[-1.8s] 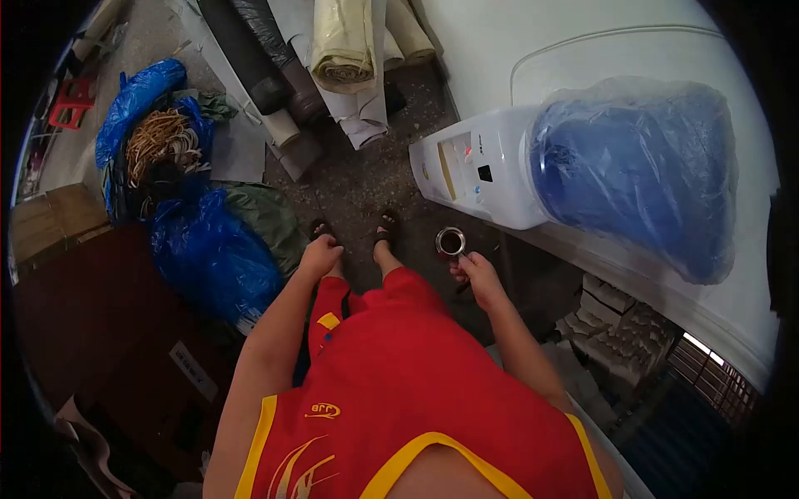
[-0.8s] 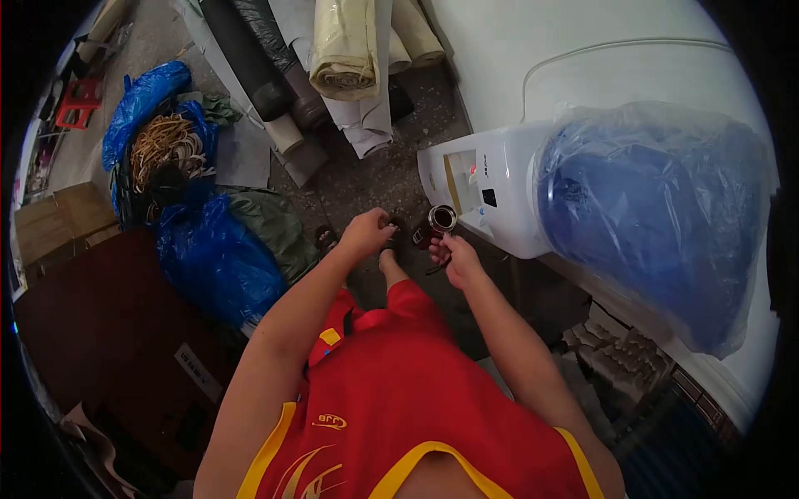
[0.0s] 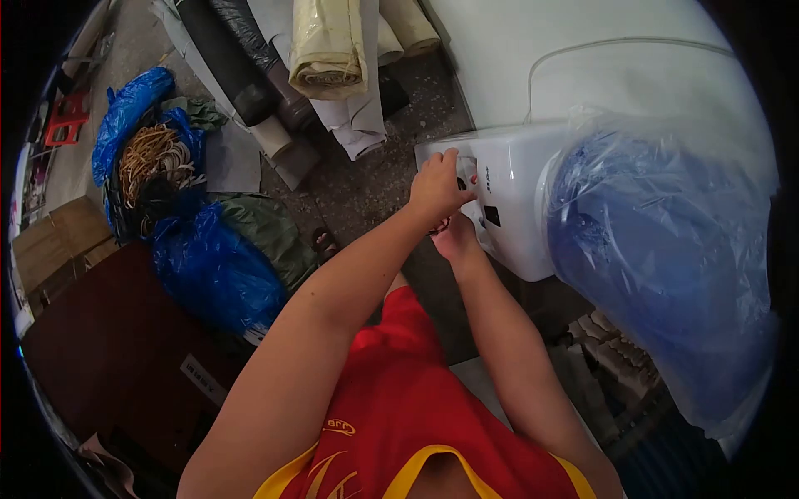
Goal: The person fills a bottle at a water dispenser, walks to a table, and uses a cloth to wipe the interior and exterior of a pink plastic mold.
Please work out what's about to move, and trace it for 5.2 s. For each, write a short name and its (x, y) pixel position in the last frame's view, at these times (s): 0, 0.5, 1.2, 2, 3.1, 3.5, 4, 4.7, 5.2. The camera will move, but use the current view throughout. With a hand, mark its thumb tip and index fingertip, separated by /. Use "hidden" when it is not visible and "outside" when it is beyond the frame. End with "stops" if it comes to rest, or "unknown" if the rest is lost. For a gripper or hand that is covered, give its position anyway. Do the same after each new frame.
dark steel thermos bottle: (461, 186) (465, 181) (443, 189) stops
left hand: (471, 198)/(454, 153) (470, 197)/(452, 143) (322, 262)/(314, 244) (223, 329)/(217, 321) (217, 301)/(213, 293) (217, 304)/(213, 298) (225, 306)/(221, 299) stops
right hand: (444, 199)/(437, 200) (450, 190)/(439, 180) (458, 194)/(448, 195) (458, 192)/(450, 194) (452, 196)/(450, 194) (458, 197)/(451, 198) stops

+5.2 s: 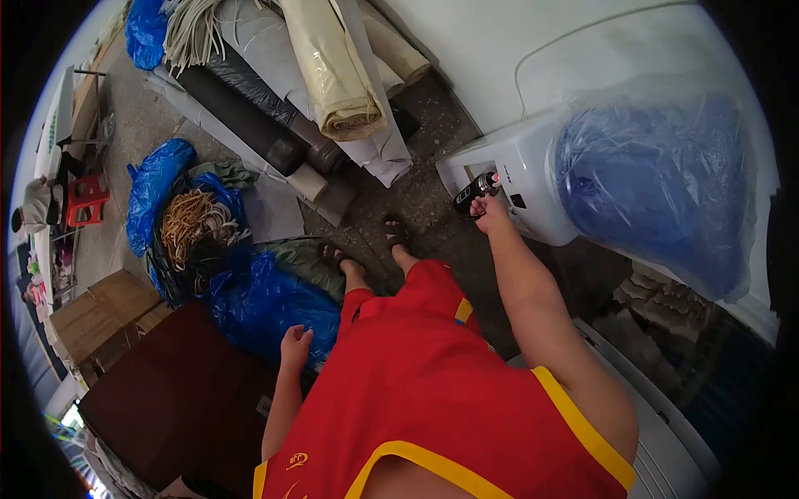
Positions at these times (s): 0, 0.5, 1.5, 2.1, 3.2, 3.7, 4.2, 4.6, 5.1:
left hand: (309, 331)/(304, 328) (310, 331)/(304, 327) (310, 327)/(305, 323) (311, 328)/(306, 325) (439, 224)/(440, 188) (453, 215)/(460, 194) (342, 256)/(338, 248) (291, 330)/(284, 325) (321, 316)/(315, 308)

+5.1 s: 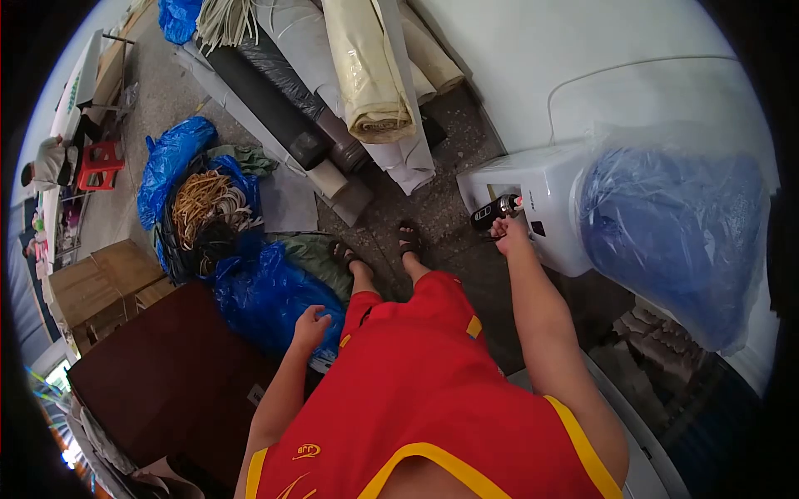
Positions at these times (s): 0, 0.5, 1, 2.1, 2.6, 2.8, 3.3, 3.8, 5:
dark steel thermos bottle: (494, 212) (494, 212) (493, 213) (494, 213) (493, 212) (493, 212) (494, 211) (501, 207) (473, 223)
left hand: (328, 317)/(322, 308) (327, 330)/(322, 324) (330, 327)/(325, 321) (332, 326)/(327, 321) (330, 325)/(325, 319) (329, 323)/(324, 316) (391, 266)/(388, 253) (507, 222)/(505, 212) (308, 267)/(306, 265)
right hand: (505, 217)/(501, 217) (503, 219)/(501, 218) (507, 214)/(502, 219) (502, 218)/(501, 217) (499, 218)/(501, 213) (500, 219)/(503, 215) (505, 215)/(501, 218) (502, 219)/(498, 213) (478, 235)/(475, 239)

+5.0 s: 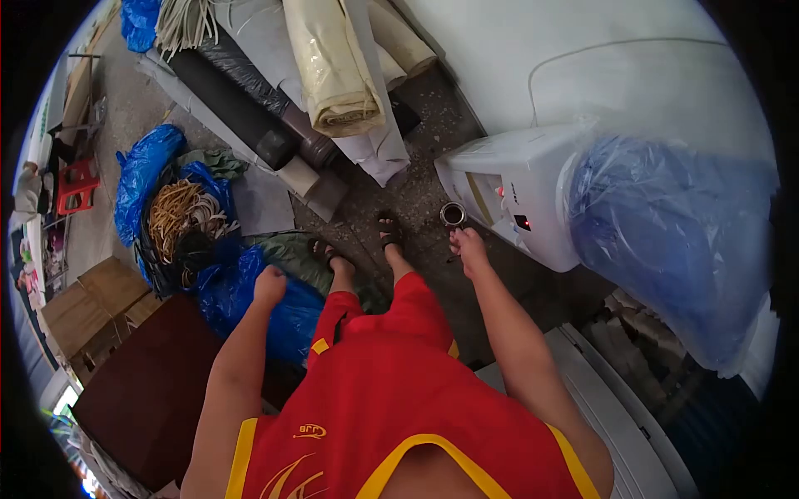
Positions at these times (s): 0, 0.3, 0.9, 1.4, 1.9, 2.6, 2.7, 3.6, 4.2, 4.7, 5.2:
dark steel thermos bottle: (452, 217) (406, 233) (202, 152) (111, 91) (67, 98) (41, 176) (39, 191) (39, 280) (38, 288) (34, 294) (27, 289)
left hand: (283, 276)/(281, 274) (256, 333)/(254, 330) (234, 326)/(237, 327) (92, 236)/(93, 237) (124, 245)/(128, 248) (48, 212)/(51, 215) (47, 224)/(49, 228) (76, 278)/(79, 277) (74, 301)/(76, 301) (71, 327)/(72, 327) (70, 323)/(71, 324)
right hand: (458, 230)/(455, 234) (421, 246)/(421, 253) (206, 147)/(213, 151) (114, 85)/(116, 90) (68, 91)/(69, 92) (39, 169)/(41, 168) (38, 185)/(39, 184) (37, 275)/(38, 274) (36, 285)/(37, 285) (32, 291)/(33, 291) (26, 287)/(27, 287)

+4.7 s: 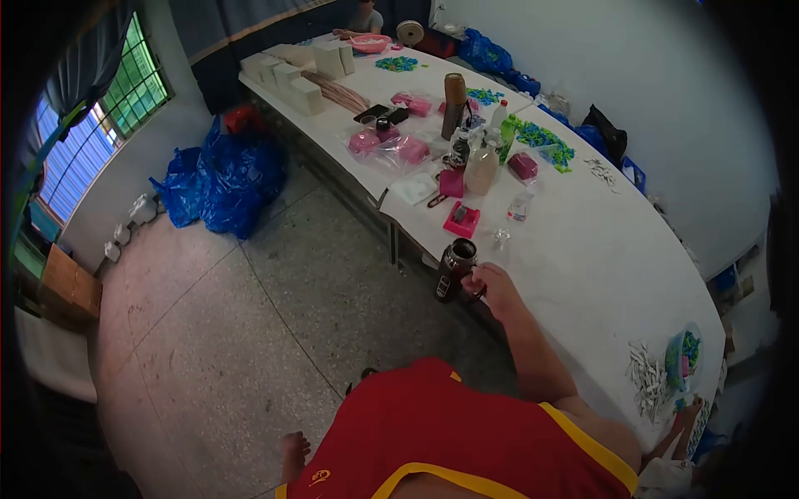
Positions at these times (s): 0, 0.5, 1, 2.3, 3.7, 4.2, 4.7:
dark steel thermos bottle: (454, 269) (429, 115) (413, 104) (415, 114) (282, 131) (312, 134) (360, 133)
small clear cup: hidden (372, 138) (372, 138) (358, 135) (269, 153) (306, 151) (353, 150)
left hand: (300, 431)/(302, 435) (283, 337)/(280, 336) (275, 267)/(276, 271) (359, 122)/(355, 111) (259, 143)/(261, 126) (294, 139)/(299, 123) (341, 136)/(350, 121)
right hand: (476, 272)/(475, 281) (442, 117)/(441, 122) (422, 105)/(422, 108) (406, 118)/(421, 110) (275, 141)/(287, 127) (306, 143)/(319, 129) (358, 141)/(371, 127)

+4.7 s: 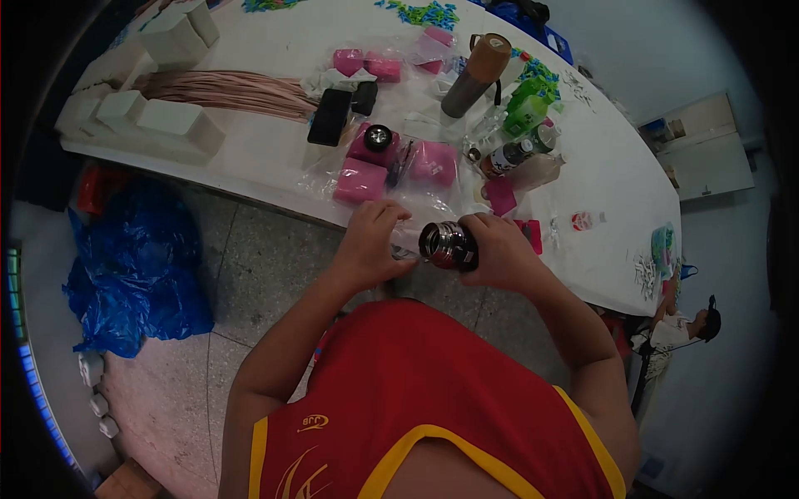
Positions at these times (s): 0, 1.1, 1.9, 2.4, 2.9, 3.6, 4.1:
dark steel thermos bottle: (452, 246) (489, 202) (503, 181) (505, 163) (539, 136) (454, 95) (443, 101)
small clear cup: (403, 242) (440, 209) (457, 191) (454, 164) (444, 155) stops
left hand: (409, 259)/(405, 218) (444, 222)/(442, 184) (464, 199)/(463, 164) (465, 171)/(461, 139) (456, 162)/(448, 132) (453, 158)/(440, 122) (383, 186)/(368, 175)
right hand: (469, 272)/(467, 227) (503, 236)/(501, 196) (516, 220)/(512, 181) (503, 201)/(509, 165) (517, 167)/(535, 140) (443, 115)/(451, 96) (433, 124)/(439, 95)

